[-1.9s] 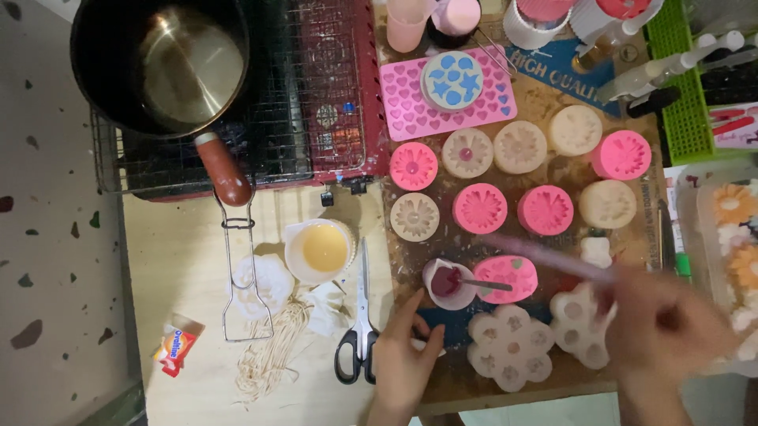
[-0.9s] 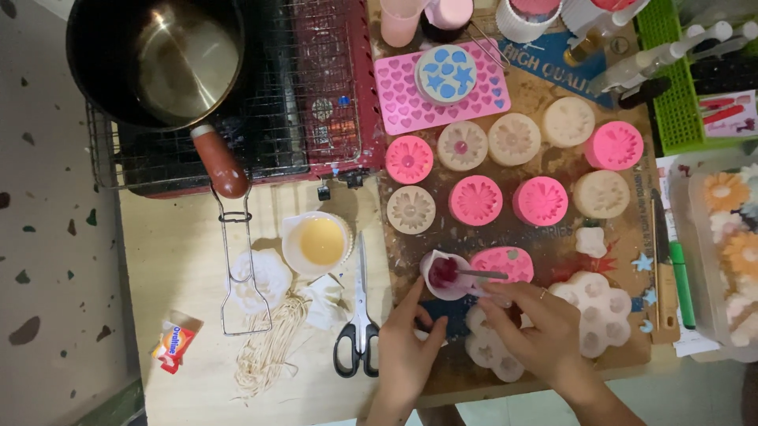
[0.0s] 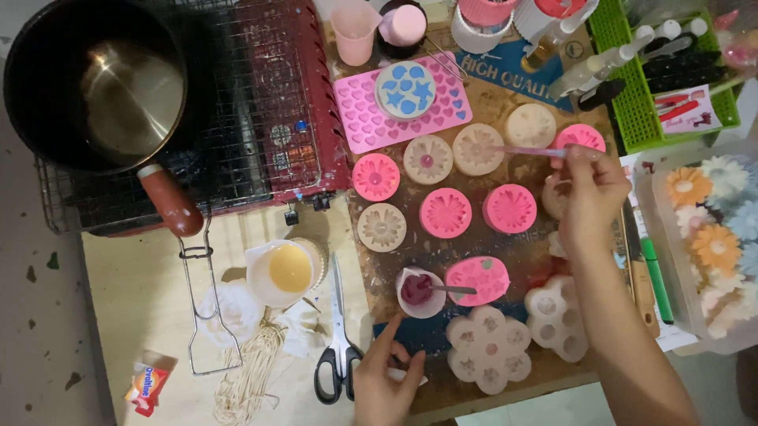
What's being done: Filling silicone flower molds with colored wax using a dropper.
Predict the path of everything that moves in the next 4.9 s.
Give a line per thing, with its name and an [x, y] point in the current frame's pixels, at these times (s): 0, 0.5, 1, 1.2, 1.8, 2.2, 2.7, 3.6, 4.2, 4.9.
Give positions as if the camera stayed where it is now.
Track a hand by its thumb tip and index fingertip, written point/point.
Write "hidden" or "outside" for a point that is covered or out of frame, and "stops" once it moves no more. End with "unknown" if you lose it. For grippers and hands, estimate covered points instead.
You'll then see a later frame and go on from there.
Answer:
clear plastic dropper: [539, 151] [533, 154] [529, 153] [527, 151] [528, 149] [536, 153] [481, 314] [452, 320] [628, 176] [593, 141]
left hand: [419, 358]/[396, 314] [420, 357]/[398, 316] [421, 358]/[399, 317] [421, 359]/[398, 319] [421, 360]/[399, 319] [421, 359]/[399, 319] [417, 354]/[387, 312] [430, 363]/[399, 312] [449, 383]/[431, 336] [453, 380]/[435, 336]
right hand: [576, 150]/[567, 152] [562, 150]/[556, 157] [550, 151]/[547, 159] [549, 149]/[547, 157] [546, 145]/[545, 149] [569, 156]/[565, 162] [517, 323]/[524, 321] [454, 329]/[460, 313] [669, 187]/[651, 182] [629, 143]/[619, 147]

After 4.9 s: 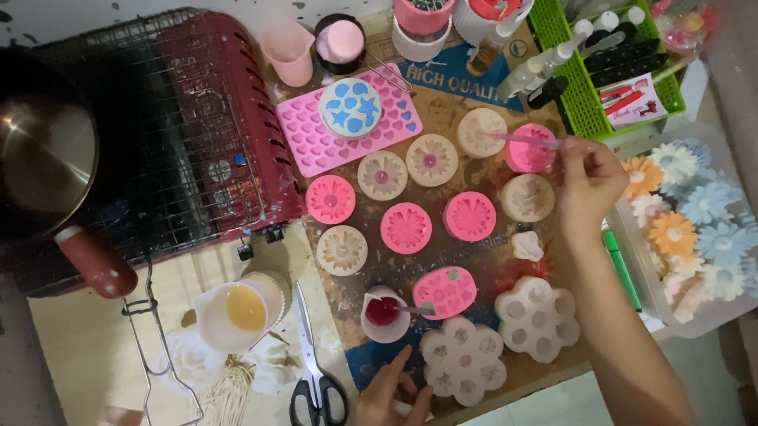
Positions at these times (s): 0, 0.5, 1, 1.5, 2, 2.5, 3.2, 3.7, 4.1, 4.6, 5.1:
clear plastic dropper: [539, 141] [535, 138] [534, 137] [533, 138] [534, 138] [529, 254] [399, 336] [402, 332] [400, 332] [430, 329] [625, 175]
left hand: [425, 391]/[405, 348] [425, 393]/[403, 350] [425, 393]/[404, 350] [425, 395]/[403, 352] [425, 397]/[403, 353] [395, 376]/[356, 326] [400, 369]/[354, 318] [398, 366]/[357, 316] [393, 366]/[351, 317] [394, 368]/[350, 319] [403, 375]/[357, 321]
right hand: [572, 140]/[564, 144] [565, 137]/[558, 143] [562, 136]/[558, 140] [561, 138]/[559, 141] [562, 138]/[560, 141] [588, 260]/[577, 269] [414, 349]/[413, 341] [406, 341]/[412, 327] [406, 343]/[412, 326] [443, 338]/[440, 326] [672, 190]/[658, 188]

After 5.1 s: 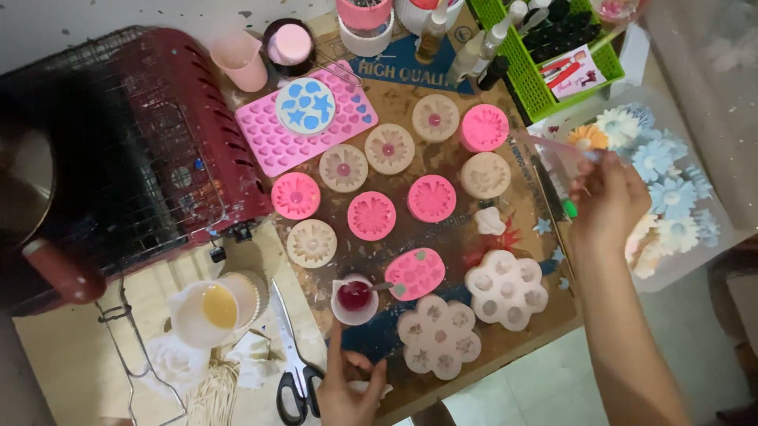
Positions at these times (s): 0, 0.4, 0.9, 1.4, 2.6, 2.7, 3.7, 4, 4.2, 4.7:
clear plastic dropper: [566, 148] [547, 134] [538, 132] [536, 131] [535, 129] [535, 130] [389, 321] [372, 322] [373, 321] [384, 318]
right hand: [608, 157]/[596, 157] [586, 130]/[573, 135] [567, 127]/[561, 135] [562, 127]/[556, 135] [563, 125]/[556, 134] [563, 125]/[556, 134] [413, 326]/[411, 317] [386, 330]/[385, 319] [382, 326]/[384, 316] [404, 324]/[399, 305]

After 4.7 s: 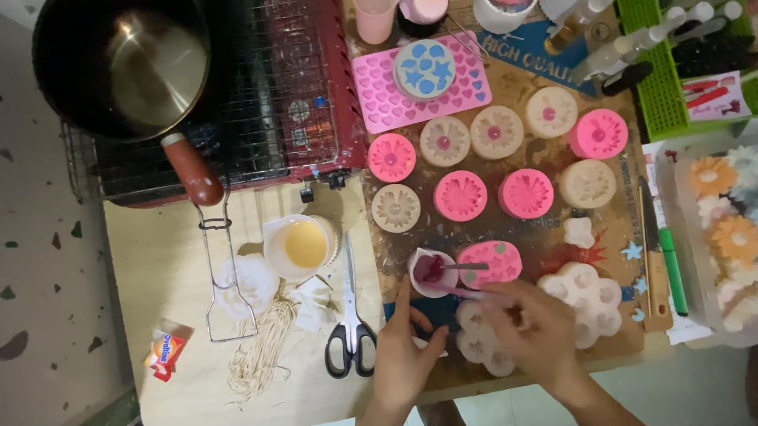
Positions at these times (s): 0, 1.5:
clear plastic dropper: [471, 295] [446, 205]
right hand: [491, 305]/[490, 285] [473, 206]/[468, 198]

